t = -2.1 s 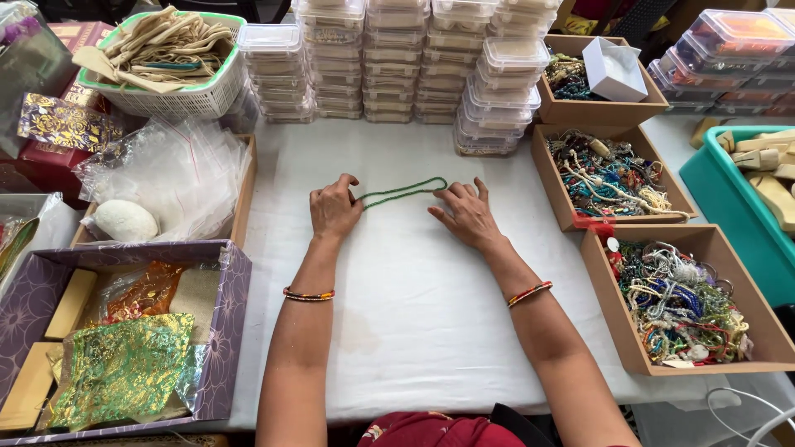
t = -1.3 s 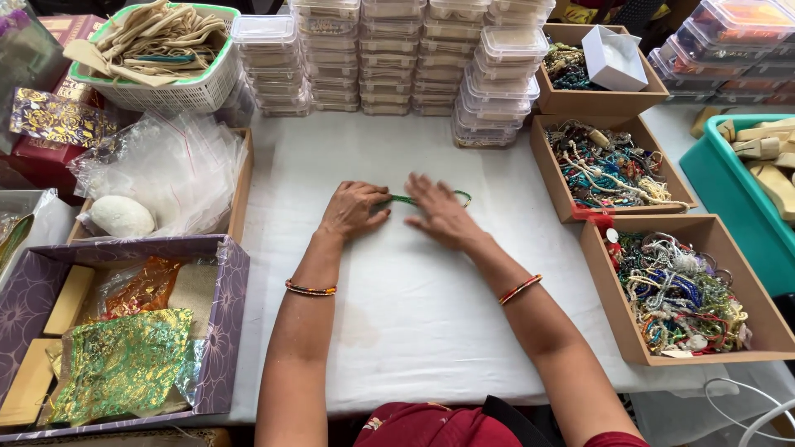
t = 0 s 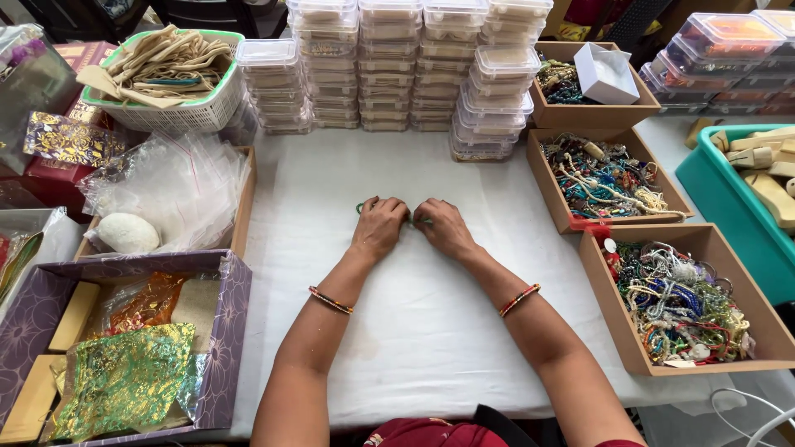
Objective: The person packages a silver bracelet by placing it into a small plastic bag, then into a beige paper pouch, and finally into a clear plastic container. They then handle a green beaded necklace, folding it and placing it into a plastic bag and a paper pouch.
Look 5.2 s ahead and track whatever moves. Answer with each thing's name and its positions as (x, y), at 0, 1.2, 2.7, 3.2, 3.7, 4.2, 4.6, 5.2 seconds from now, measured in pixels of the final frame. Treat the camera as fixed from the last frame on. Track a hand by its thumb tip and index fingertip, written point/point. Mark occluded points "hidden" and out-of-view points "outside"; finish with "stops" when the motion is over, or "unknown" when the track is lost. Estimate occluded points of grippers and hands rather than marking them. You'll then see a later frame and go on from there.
green beaded necklace: (405, 217) (390, 203) (405, 204) (414, 205) (404, 191) (403, 192) (408, 197) (411, 204)
left hand: (399, 215)/(406, 209) (372, 178)/(386, 172) (398, 191)/(408, 192) (417, 211)/(414, 207) (402, 190)/(407, 191) (402, 189)/(408, 188) (406, 202)/(415, 198) (410, 211)/(409, 209)
right hand: (416, 222)/(417, 217) (416, 208)/(419, 203) (415, 206)/(425, 204) (427, 204)/(430, 205) (412, 209)/(418, 199) (419, 210)/(423, 207) (414, 209)/(414, 202) (415, 209)/(412, 196)

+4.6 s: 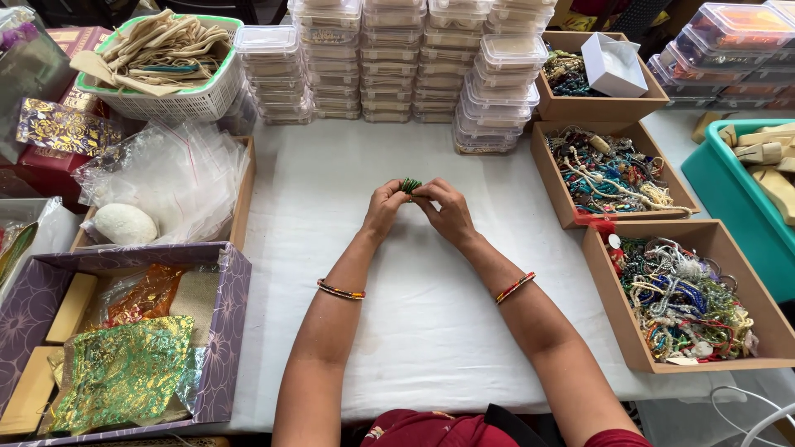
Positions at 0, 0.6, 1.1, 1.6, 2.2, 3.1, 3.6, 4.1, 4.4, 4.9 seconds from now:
green beaded necklace: (410, 186) (412, 193) (415, 189) (415, 195) (412, 196) (403, 208) (401, 207) (403, 206) (403, 203) (413, 198)
small clear plastic bag: hidden hidden hidden hidden hidden hidden (125, 148) (264, 88) (384, 175) (386, 180)
left hand: (407, 191)/(416, 188) (412, 201)/(411, 198) (412, 195)/(405, 179) (413, 194)/(414, 185) (408, 192)/(407, 181) (197, 114)/(178, 96) (175, 125)/(167, 123) (261, 99)/(252, 77) (384, 180)/(386, 178) (400, 189)/(397, 186)
right hand: (415, 199)/(415, 192) (417, 199)/(414, 186) (420, 193)/(422, 185) (423, 195)/(424, 189) (417, 192)/(410, 174) (409, 202)/(401, 193) (406, 201)/(397, 192) (406, 200)/(398, 191) (408, 197)/(400, 185) (417, 195)/(408, 179)

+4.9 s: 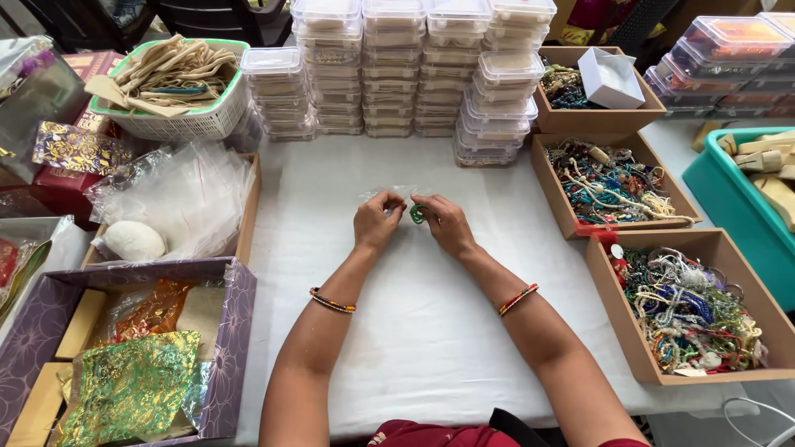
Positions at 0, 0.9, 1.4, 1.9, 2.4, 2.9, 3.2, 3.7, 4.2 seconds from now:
green beaded necklace: (417, 214) (407, 213) (415, 207) (411, 204) (435, 204) (427, 206) (427, 205) (398, 197) (391, 198)
small clear plastic bag: (390, 196) (402, 193) (402, 197) (416, 196) (432, 183) (420, 225) (425, 230) (404, 218) (399, 216)
left hand: (405, 205)/(401, 202) (400, 210)/(410, 196) (410, 211)/(415, 193) (405, 206)/(413, 188) (418, 205)/(409, 181) (394, 194)/(387, 174) (420, 221)/(428, 183) (406, 202)/(399, 199) (427, 233)/(420, 186)
right hand: (421, 211)/(412, 195) (420, 207)/(408, 199) (425, 210)/(423, 200) (421, 211)/(415, 202) (439, 163)/(442, 161) (439, 188)/(439, 174) (431, 221)/(437, 207) (448, 219)/(437, 211) (431, 228)/(431, 218)

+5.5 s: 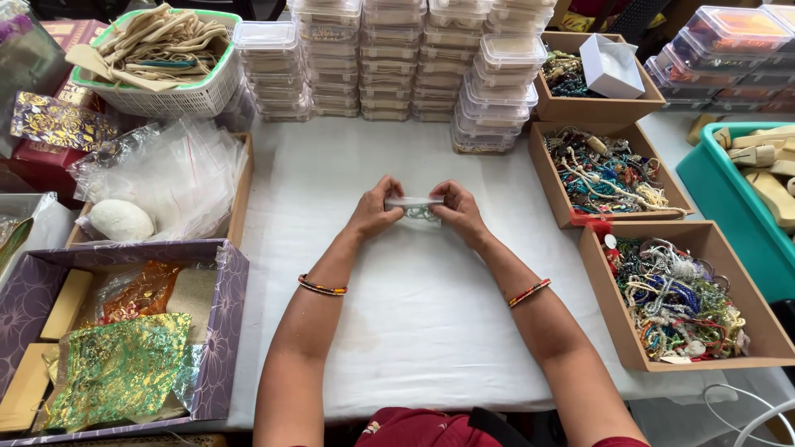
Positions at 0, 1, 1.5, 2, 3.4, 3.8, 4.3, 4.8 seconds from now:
beige drawstring pouch: hidden hidden hidden hidden (190, 290) (159, 270) (350, 145) (378, 159)
green and gold foil pouch: (119, 371) (119, 371) (119, 371) (119, 371) (60, 316) (63, 319) stops
left hand: (399, 211)/(401, 193) (417, 214)/(413, 182) (413, 211)/(404, 178) (164, 269)/(120, 254) (180, 321)/(162, 291) (135, 257)/(123, 244) (327, 133)/(335, 124) (385, 191)/(383, 182)
right hand: (430, 209)/(430, 198) (410, 226)/(419, 183) (410, 226)/(415, 184) (407, 231)/(406, 197) (408, 231)/(408, 200) (409, 231)/(408, 201) (410, 226)/(408, 200) (419, 208)/(418, 195)

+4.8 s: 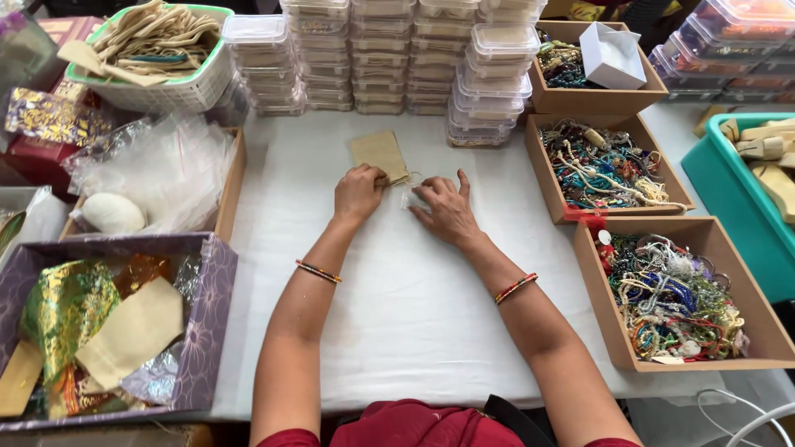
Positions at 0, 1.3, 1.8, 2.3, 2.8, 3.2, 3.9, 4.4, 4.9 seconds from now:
green beaded necklace: hidden (413, 208) (409, 228) (411, 236) (418, 202) (418, 220) (411, 207) hidden hidden
small clear plastic bag: (411, 199) (412, 205) (409, 224) (411, 229) (418, 201) (417, 216) (411, 207) hidden hidden
beige drawstring pouch: (379, 156) (391, 169) (390, 165) (394, 168) (404, 172) (407, 174) stops
left hand: (385, 189)/(384, 179) (381, 187)/(386, 175) (383, 190)/(392, 171) (390, 194)/(402, 181) (401, 200)/(412, 181) (403, 208)/(415, 181) (400, 205)/(415, 187) (400, 203)/(414, 189) (401, 198)/(406, 191)
right hand: (418, 206)/(418, 193) (418, 216)/(415, 211) (417, 220)/(417, 202) (408, 230)/(423, 214) (420, 202)/(428, 194) (419, 203)/(418, 194) (414, 220)/(419, 202) (405, 223)/(407, 199) (408, 217)/(412, 197)

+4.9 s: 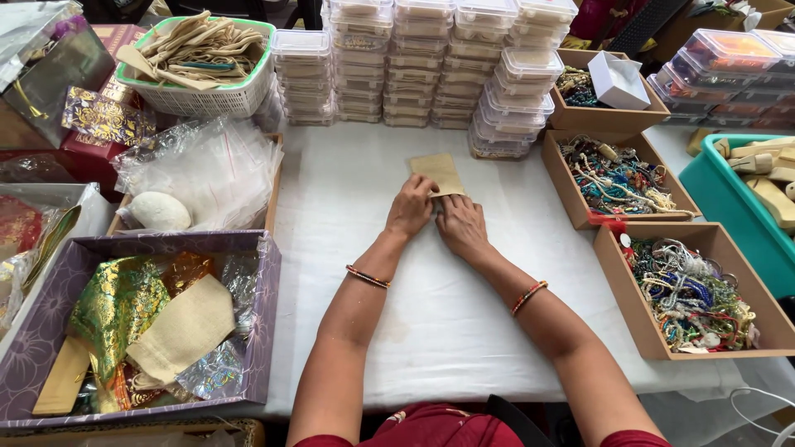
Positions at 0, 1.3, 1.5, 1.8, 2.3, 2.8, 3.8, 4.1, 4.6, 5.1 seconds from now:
left hand: (430, 198)/(436, 191) (425, 203)/(427, 186) (424, 199)/(428, 189) (421, 194)/(425, 190) (417, 194)/(416, 186) (412, 182)/(411, 179) (436, 208)/(442, 202) (438, 208)/(443, 202) (439, 205)/(438, 198) (434, 201)/(437, 196)
right hand: (436, 216)/(438, 198) (433, 218)/(434, 198) (432, 212)/(432, 195) (448, 202)/(449, 184) (455, 190)/(455, 182) (452, 192)/(462, 177) (464, 188)/(462, 180) (453, 196)/(459, 195) (454, 201)/(457, 194) (449, 201)/(452, 185)

